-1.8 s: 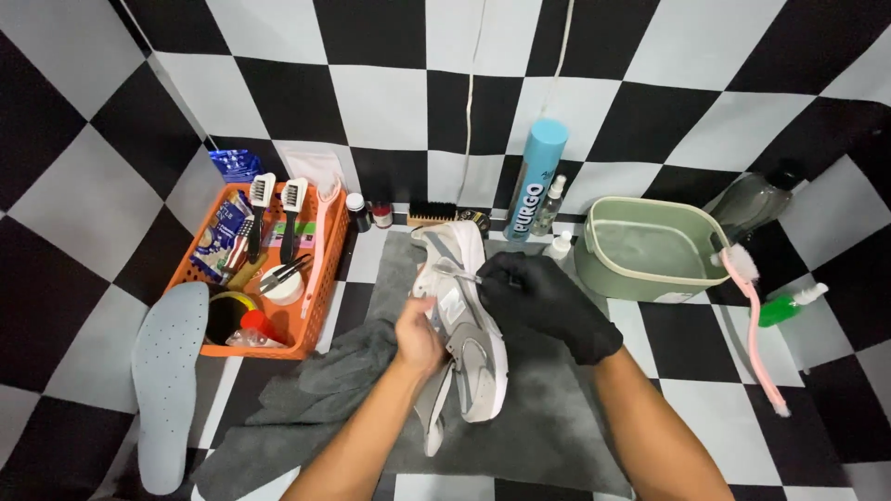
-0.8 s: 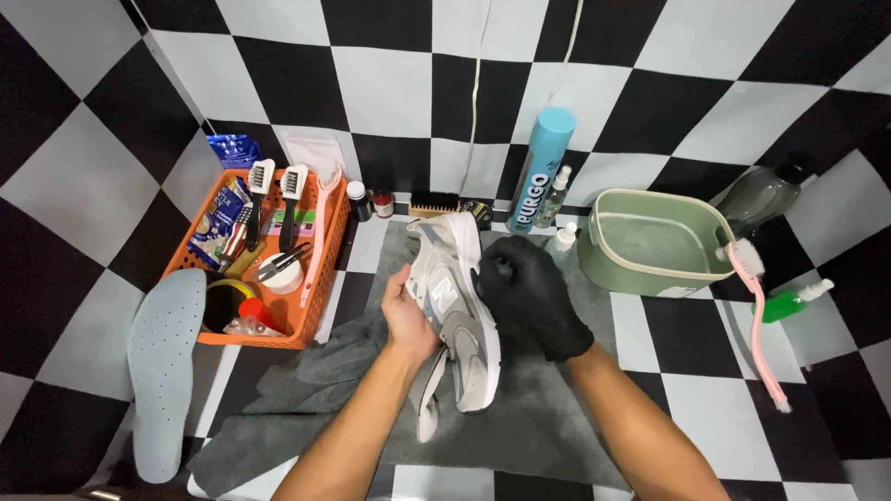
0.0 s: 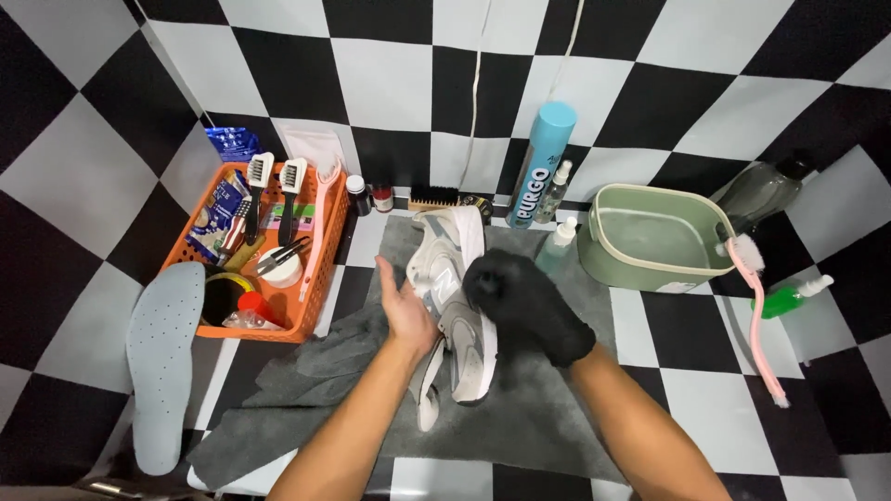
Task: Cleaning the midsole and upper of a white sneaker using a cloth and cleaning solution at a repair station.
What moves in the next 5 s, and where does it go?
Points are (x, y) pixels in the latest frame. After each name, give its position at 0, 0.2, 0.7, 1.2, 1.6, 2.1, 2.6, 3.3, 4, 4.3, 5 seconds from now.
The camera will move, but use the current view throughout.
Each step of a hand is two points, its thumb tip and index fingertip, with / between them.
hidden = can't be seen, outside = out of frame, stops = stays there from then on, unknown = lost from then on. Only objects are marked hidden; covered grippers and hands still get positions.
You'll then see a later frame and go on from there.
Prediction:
clear toothbrush: (461, 281) (464, 277) (470, 262) (473, 253) (460, 280) (467, 261) (479, 251) (459, 283) (465, 275) (461, 287) (472, 287)
left hand: (375, 263)/(428, 251) (374, 265)/(430, 252) (374, 262)/(432, 244) (374, 267)/(433, 245) (372, 265)/(430, 246) (374, 264)/(427, 249) (376, 262)/(431, 248) (379, 260)/(433, 248) (377, 264)/(432, 249) (378, 264)/(433, 248) (376, 265)/(447, 245)
right hand: (471, 284)/(467, 277) (474, 277)/(471, 271) (474, 270)/(471, 265) (480, 268)/(473, 260) (476, 278)/(472, 272) (477, 270)/(477, 261) (480, 261)/(480, 257) (470, 285)/(467, 281) (477, 276)/(472, 271) (479, 288)/(470, 280) (487, 296)/(478, 286)

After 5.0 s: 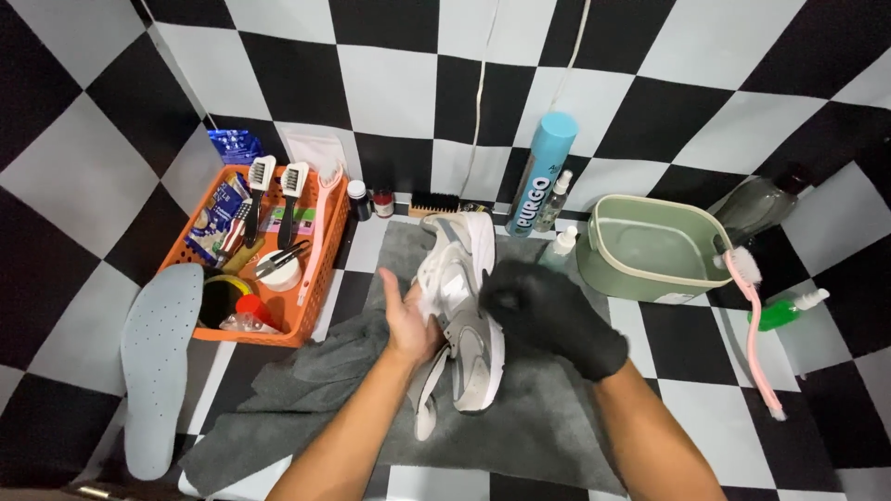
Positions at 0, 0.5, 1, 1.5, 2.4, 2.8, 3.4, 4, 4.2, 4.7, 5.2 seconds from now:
clear toothbrush: (473, 294) (473, 303) (472, 297) (639, 214) (655, 268) (657, 224) (474, 274) (481, 270) (465, 288) stops
right hand: (489, 303)/(479, 293) (486, 308)/(477, 295) (486, 310)/(481, 300) (653, 236)/(655, 217) (680, 273)/(663, 267) (679, 252)/(667, 233) (489, 286)/(481, 273) (485, 286)/(481, 267) (480, 290)/(473, 278) (484, 295)/(476, 282) (487, 294)/(481, 283)

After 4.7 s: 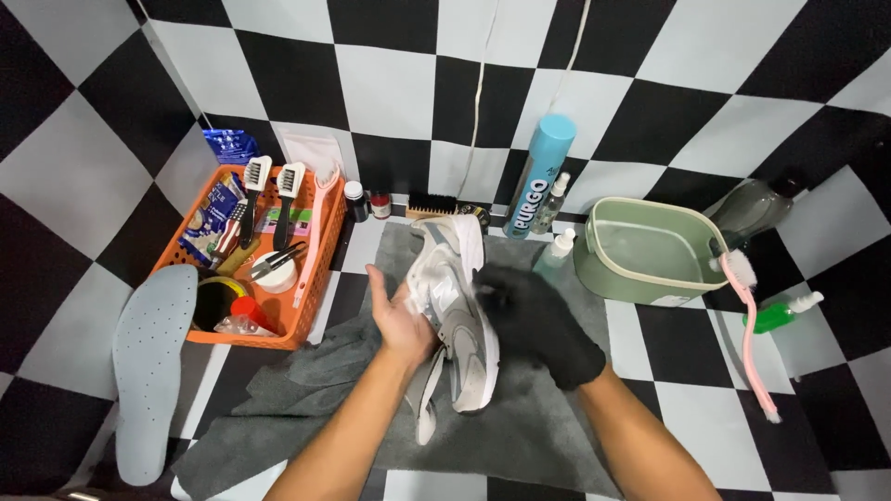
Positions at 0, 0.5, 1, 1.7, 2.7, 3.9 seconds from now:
clear toothbrush: (461, 287) (457, 288) (478, 300) (479, 258) (469, 273) (475, 267)
right hand: (480, 295)/(472, 282) (483, 294)/(477, 283) (492, 303)/(483, 295) (480, 274)/(478, 265) (481, 285)/(476, 274) (491, 276)/(491, 274)

